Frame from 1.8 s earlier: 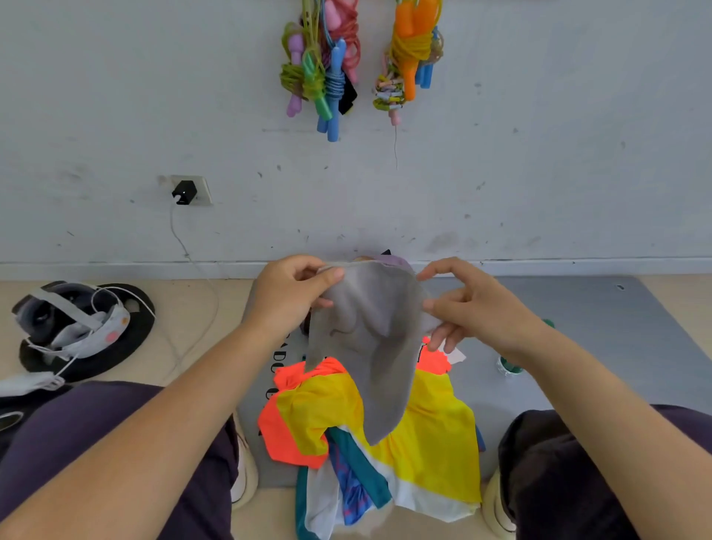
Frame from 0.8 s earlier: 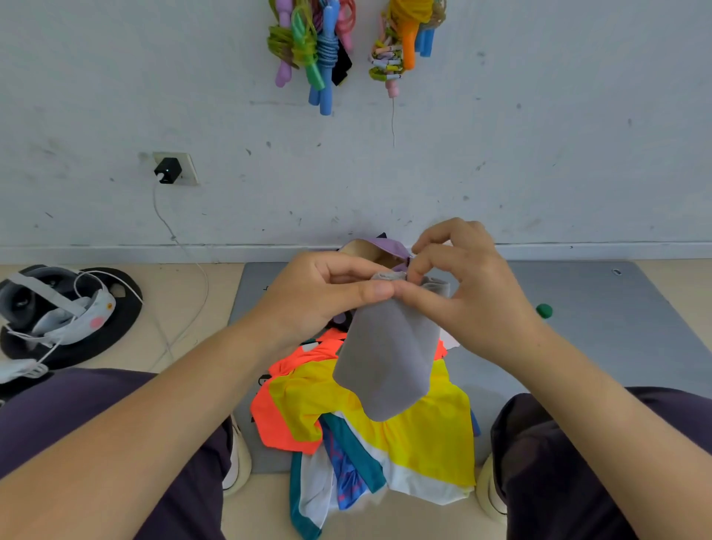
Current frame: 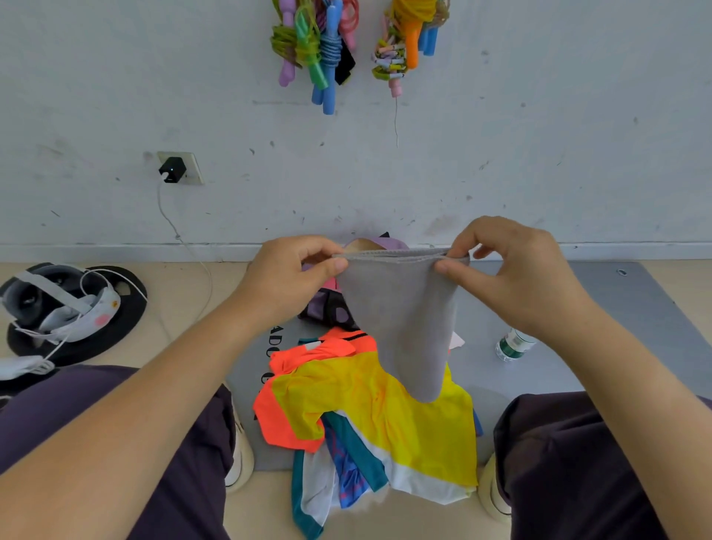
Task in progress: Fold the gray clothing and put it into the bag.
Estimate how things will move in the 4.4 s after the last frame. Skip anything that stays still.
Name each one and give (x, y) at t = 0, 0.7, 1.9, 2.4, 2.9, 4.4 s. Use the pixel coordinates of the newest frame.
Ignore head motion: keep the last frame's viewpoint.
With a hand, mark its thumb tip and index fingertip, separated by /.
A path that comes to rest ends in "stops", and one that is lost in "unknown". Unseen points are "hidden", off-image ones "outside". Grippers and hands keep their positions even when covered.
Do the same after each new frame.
gray cloth: (403, 314) (393, 296) (387, 285) (386, 315) (390, 311) (391, 252)
left hand: (344, 259)/(351, 258) (337, 225)/(346, 244) (347, 258)/(354, 225) (347, 263)/(342, 253) (357, 264)/(378, 254) (378, 230)/(391, 260)
right hand: (441, 264)/(456, 265) (444, 231)/(451, 253) (437, 261)/(436, 229) (439, 252)/(440, 269) (451, 229)/(418, 249) (381, 285)/(417, 275)

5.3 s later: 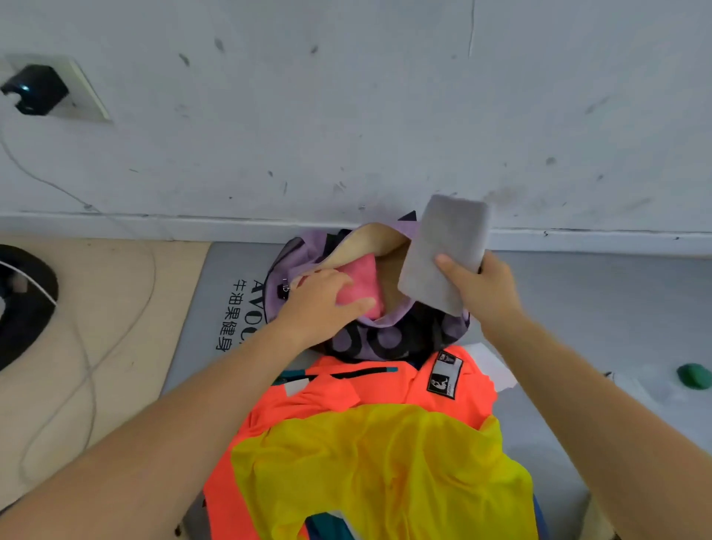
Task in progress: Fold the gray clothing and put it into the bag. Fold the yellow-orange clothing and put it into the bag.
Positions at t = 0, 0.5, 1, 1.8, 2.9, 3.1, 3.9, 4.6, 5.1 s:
gray cloth: (445, 251) (412, 292) (398, 273) stops
yellow-orange zip shirt: (384, 473) (384, 473) (384, 473) (375, 458) (373, 463) (375, 448) (384, 498) (384, 467) (408, 459)
left hand: (372, 300)/(347, 297) (357, 287)/(333, 248) (355, 290)/(335, 256) (338, 513)/(323, 539) (403, 523)/(396, 517) (404, 497)/(393, 525) (429, 521)/(420, 465) (375, 444)/(373, 422) (328, 512)/(312, 506)
right hand: (439, 256)/(450, 255) (414, 280)/(420, 284) (412, 287)/(440, 282) outside (385, 493)/(393, 494) (401, 466)/(403, 476) (419, 459)/(401, 473) (430, 470)/(438, 440) (358, 537)/(378, 489)

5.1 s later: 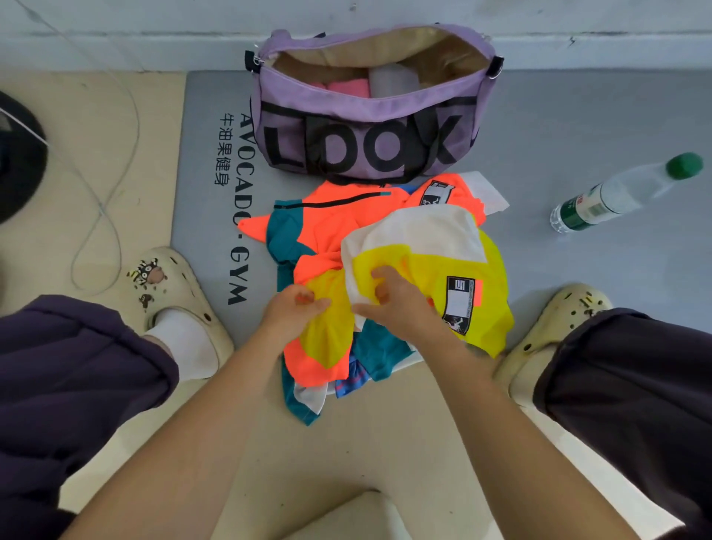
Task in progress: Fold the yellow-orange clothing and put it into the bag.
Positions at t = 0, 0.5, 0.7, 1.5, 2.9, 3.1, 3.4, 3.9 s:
yellow-orange zip shirt: (400, 278) (387, 275) (377, 271) (368, 240) (368, 274) (376, 276) (397, 186) hidden
left hand: (329, 301)/(316, 299) (346, 232)/(347, 242) (350, 245)/(357, 279) (292, 231)/(300, 227) (283, 235)/(281, 248) (293, 223)/(294, 225) outside unknown
right hand: (352, 307)/(370, 281) (364, 263)/(355, 264) (406, 237)/(402, 246) (396, 223)/(408, 226) (379, 230)/(408, 230) (404, 222)/(430, 231) (532, 40)/(517, 54) unknown

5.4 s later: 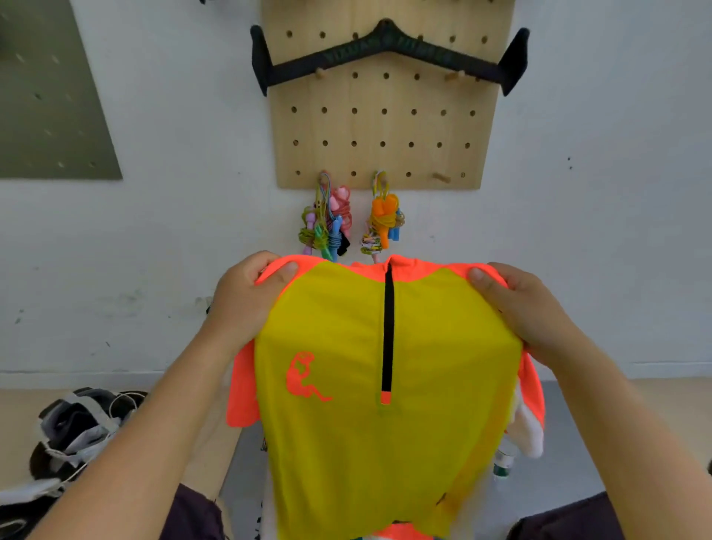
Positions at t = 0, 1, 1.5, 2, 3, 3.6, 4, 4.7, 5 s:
yellow-orange zip shirt: (384, 401) outside outside outside outside outside outside outside outside
left hand: (293, 262)/(290, 279) (333, 477)/(317, 483) (330, 472)/(326, 464) (347, 470)/(346, 462) (313, 450)/(305, 459) (384, 525)/(374, 495) (378, 510)/(370, 485) (298, 479)/(295, 479) (285, 495)/(271, 498)
right hand: (471, 268)/(456, 273) (384, 482)/(402, 495) (389, 483)/(396, 466) (370, 473)/(367, 465) (404, 454)/(414, 459) (432, 481)/(445, 474) (470, 477)/(469, 464) (323, 516)/(333, 487) (324, 515)/(334, 485)

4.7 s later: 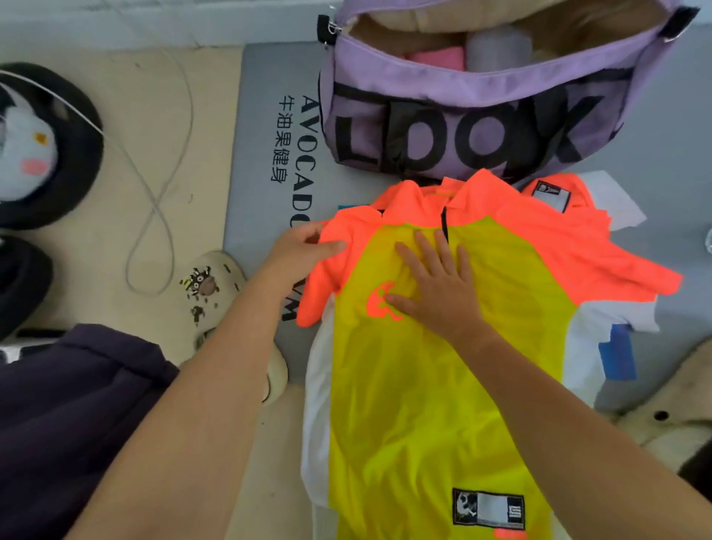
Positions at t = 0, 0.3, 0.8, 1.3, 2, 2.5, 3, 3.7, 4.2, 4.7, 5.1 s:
yellow-orange zip shirt: (445, 367) (449, 371) (443, 379) (444, 382) (452, 387) (453, 375) (449, 364) (445, 370) (443, 369) (444, 358) (443, 360)
left hand: (341, 243)/(336, 241) (321, 271)/(297, 274) (337, 299)/(328, 329) (328, 334)/(312, 365) (310, 318)/(306, 328) (320, 341)/(324, 344) (332, 329)/(337, 332) (305, 299)/(298, 321) (320, 300)/(317, 290) (313, 278)/(313, 284) (336, 269)/(331, 260)
right hand: (386, 296)/(403, 249) (388, 295)/(405, 246) (500, 312)/(535, 292) (582, 356)/(602, 388) (645, 337)/(639, 350) (618, 359)/(614, 373) (599, 341)/(596, 343) (589, 350)/(591, 371) (584, 312)/(581, 303) (601, 294)/(602, 295) (587, 280)/(599, 275)

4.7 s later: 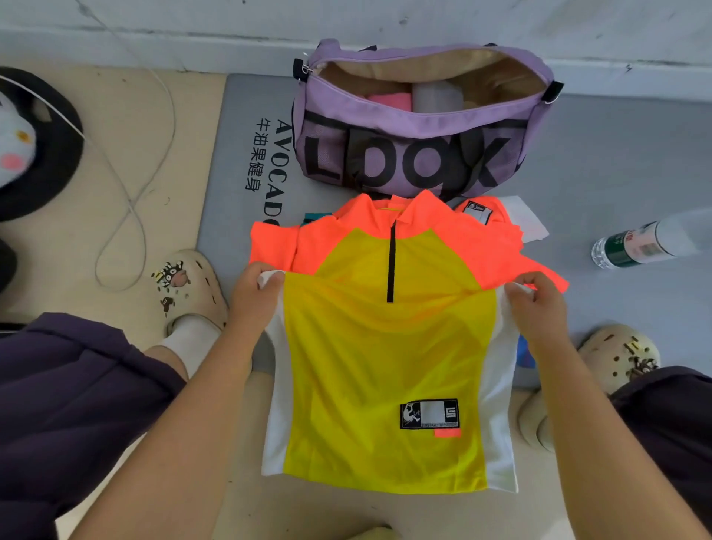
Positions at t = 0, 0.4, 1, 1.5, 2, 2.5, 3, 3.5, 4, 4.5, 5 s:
yellow-orange zip shirt: (389, 340) (389, 341) (393, 338) (408, 311) (454, 186) (396, 314) (393, 303) (392, 295) stops
left hand: (279, 271)/(278, 277) (299, 263)/(295, 256) (350, 281)/(329, 285) (337, 215)/(284, 226) (316, 145)/(247, 195) (362, 324)/(357, 285) (353, 261)/(338, 243) (333, 235)/(322, 248) (339, 239)/(325, 222) (343, 363)/(351, 395) (334, 355)/(333, 364)
right hand: (511, 286)/(511, 287) (499, 274)/(508, 271) (449, 294)/(462, 284) (497, 238)/(536, 226) (662, 145)/(661, 195) (451, 334)/(458, 302) (458, 269)/(476, 258) (459, 248)/(469, 257) (456, 241)/(471, 230) (421, 377)/(414, 414) (420, 371)/(420, 377)

